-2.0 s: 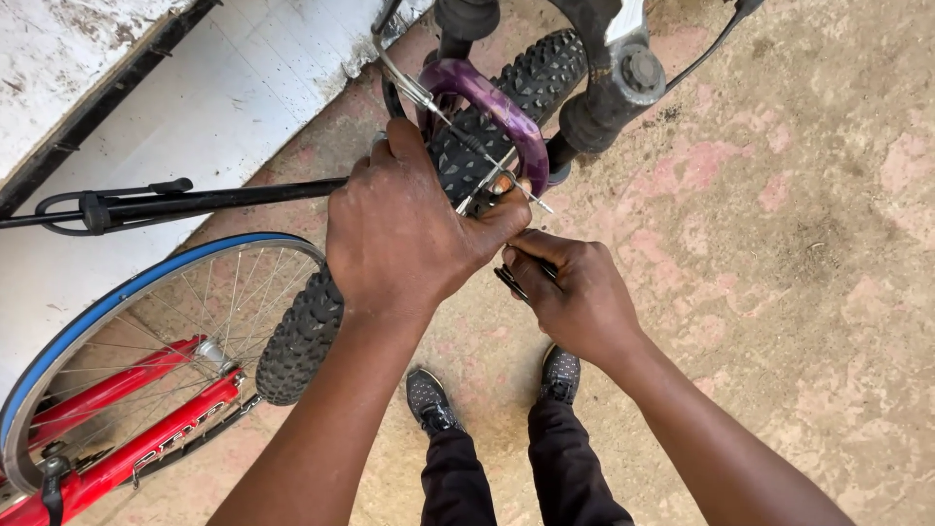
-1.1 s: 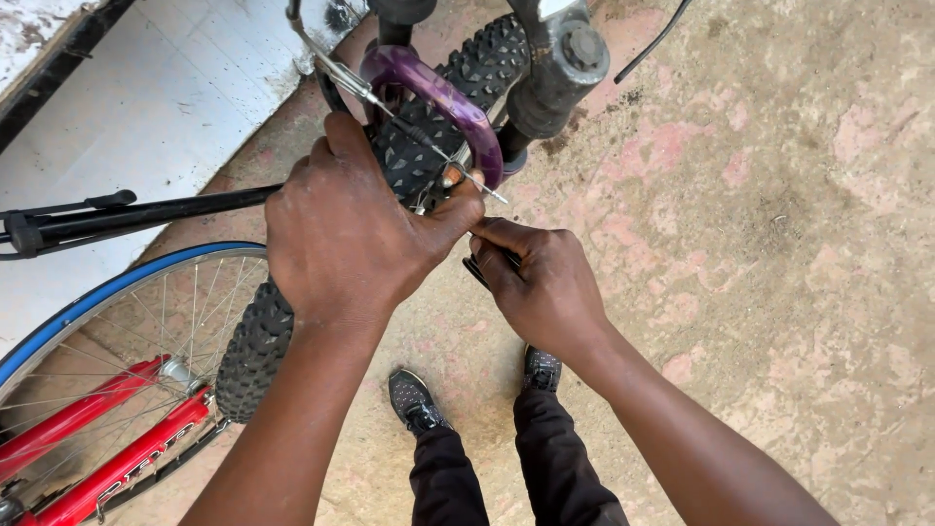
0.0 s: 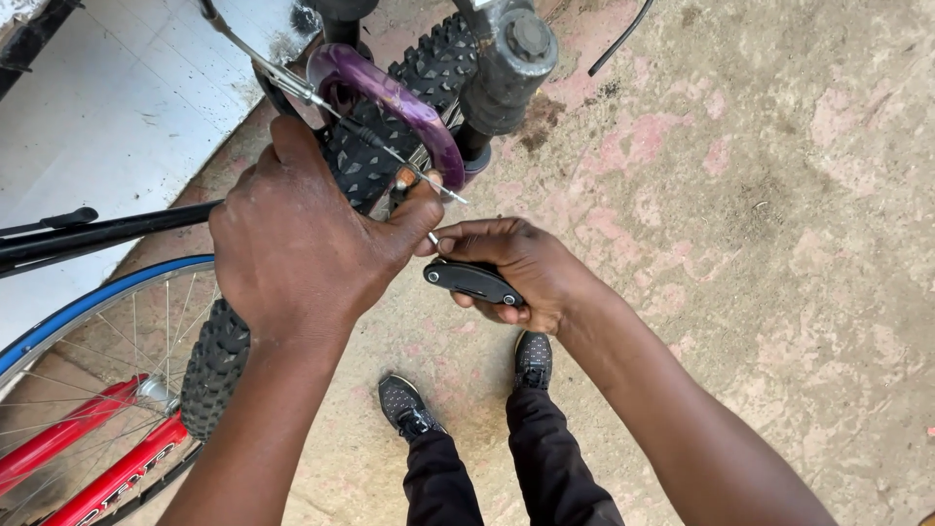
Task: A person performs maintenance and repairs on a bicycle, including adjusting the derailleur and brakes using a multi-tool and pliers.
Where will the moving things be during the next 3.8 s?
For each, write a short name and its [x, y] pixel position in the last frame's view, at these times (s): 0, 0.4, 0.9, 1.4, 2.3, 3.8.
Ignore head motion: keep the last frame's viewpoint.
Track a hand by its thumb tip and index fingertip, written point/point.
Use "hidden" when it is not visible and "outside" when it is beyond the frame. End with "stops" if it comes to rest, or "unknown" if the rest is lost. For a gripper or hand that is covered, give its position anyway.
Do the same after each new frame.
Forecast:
black folding multi-tool: [473, 282] [465, 273] [454, 287] [468, 272] [472, 292] [482, 303]
purple mountain bike: [405, 102] [396, 99] [382, 99] [375, 96] [382, 98] [372, 91]
left hand: [445, 198]/[278, 123] [448, 188]/[297, 153] stops
right hand: [450, 251]/[432, 251] [447, 315]/[451, 263] [463, 295]/[435, 241] [486, 279]/[438, 232] [449, 236]/[441, 250] [424, 275]/[404, 251]

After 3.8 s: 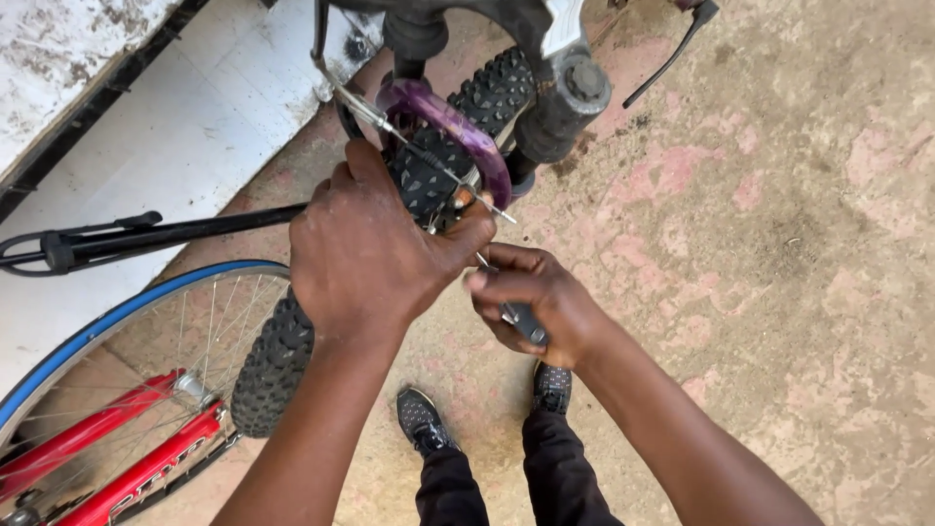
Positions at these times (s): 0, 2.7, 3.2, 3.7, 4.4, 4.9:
purple mountain bike: [456, 124] outside outside outside [645, 300] [622, 272]

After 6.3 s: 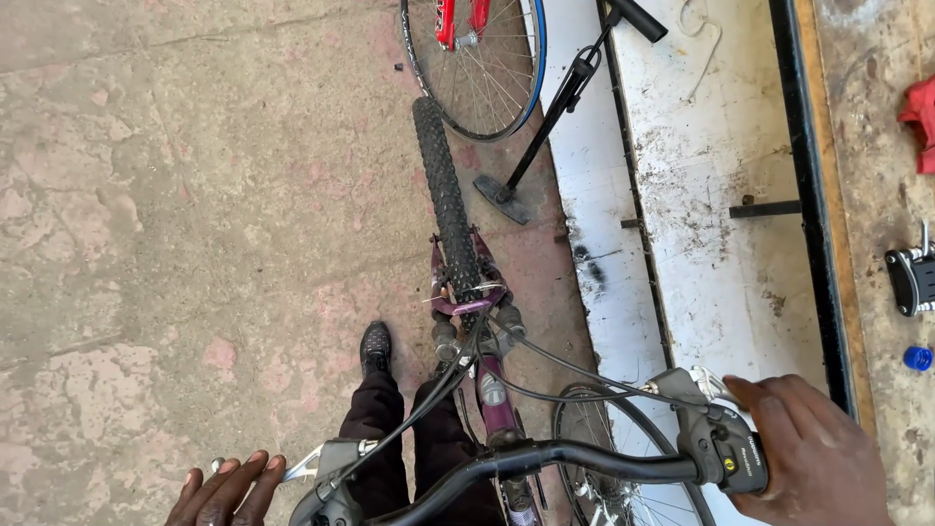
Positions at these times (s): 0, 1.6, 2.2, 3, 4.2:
black folding multi-tool: [912, 281] hidden [545, 295] [532, 268] [493, 255]
purple mountain bike: [470, 307] [457, 283] [471, 288] [484, 291] [456, 300]
left hand: [306, 516]/[282, 459] [422, 277]/[413, 271] [488, 268]/[463, 280] [485, 271]/[471, 258] [476, 275]/[446, 256]
right hand: [721, 477]/[728, 384] [799, 290]/[785, 244] [529, 302]/[547, 297] [526, 274]/[520, 250] [502, 263]/[484, 256]

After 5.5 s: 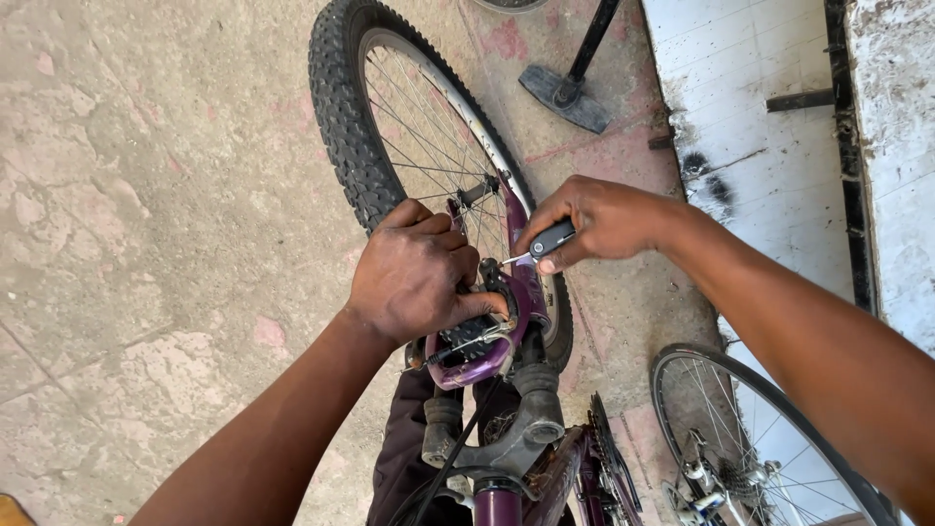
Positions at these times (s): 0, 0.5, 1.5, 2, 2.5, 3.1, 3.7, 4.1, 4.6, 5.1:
black folding multi-tool: [552, 240] [555, 249] [544, 249] [559, 247] [545, 255] [545, 250] [540, 253] [541, 258] [546, 243] [548, 263]
left hand: [514, 309]/[455, 282] [513, 312]/[452, 284] [517, 305]/[454, 280] [520, 304]/[456, 283] [514, 308]/[452, 282] [513, 310]/[450, 282] [511, 309]/[450, 280] [507, 309]/[471, 282] [507, 309]/[478, 279] [505, 312]/[484, 278]
right hand: [539, 264]/[517, 252] [534, 283]/[516, 260] [527, 275]/[546, 250] [525, 257]/[526, 258] [527, 271]/[534, 254] [520, 278]/[525, 259] [520, 270]/[521, 250] [520, 274]/[524, 257] [516, 266]/[509, 244] [541, 280]/[509, 260]

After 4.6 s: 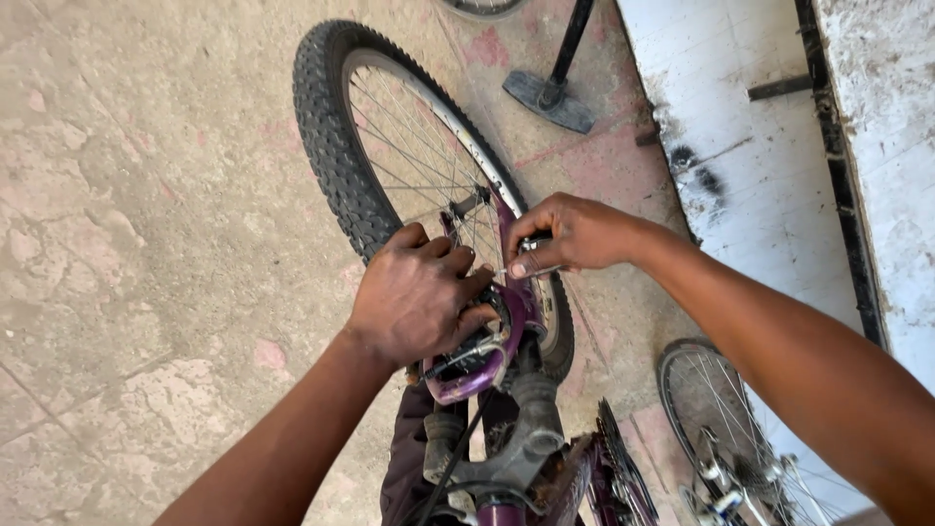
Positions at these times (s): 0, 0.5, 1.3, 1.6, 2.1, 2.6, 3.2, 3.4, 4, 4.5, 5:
black folding multi-tool: [538, 247] [541, 267] [544, 258] [551, 255] [551, 255] [548, 256] [547, 255] [544, 256] [505, 266] [574, 251] [555, 267]
right hand: [509, 271]/[501, 251] [535, 284]/[501, 266] [544, 268]/[524, 251] [545, 271]/[528, 247] [556, 269]/[525, 251] [549, 268]/[525, 253] [546, 264]/[520, 245] [544, 263]/[515, 249] [511, 291]/[493, 256] [559, 246]/[542, 221] [540, 269]/[524, 259]

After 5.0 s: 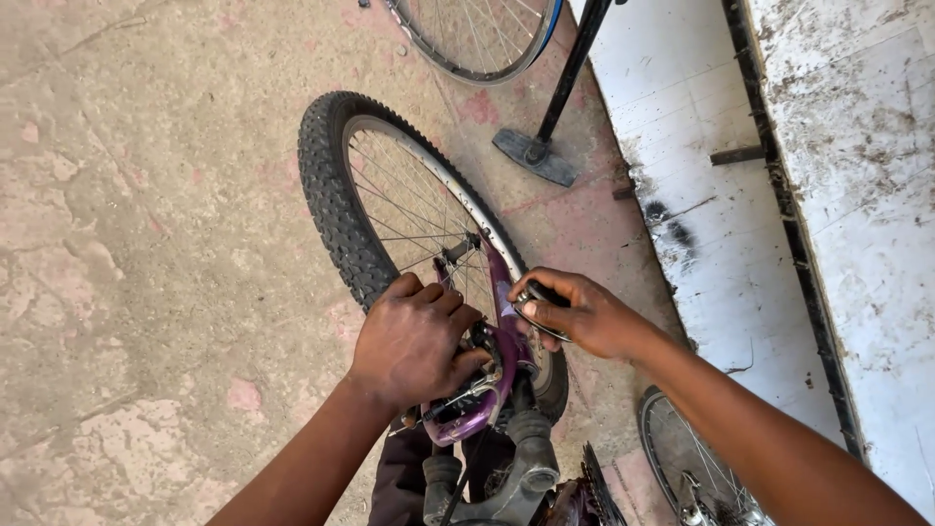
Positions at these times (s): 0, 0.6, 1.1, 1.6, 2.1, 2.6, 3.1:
black folding multi-tool: [544, 308] [528, 296] [527, 299] [527, 299] [525, 297] [526, 294] [525, 304]
right hand: [530, 310]/[514, 300] [510, 309]/[533, 302] [514, 310]/[523, 295] [514, 311]/[524, 298] [513, 311]/[526, 303] [508, 308]/[517, 310] [508, 305]/[501, 305]

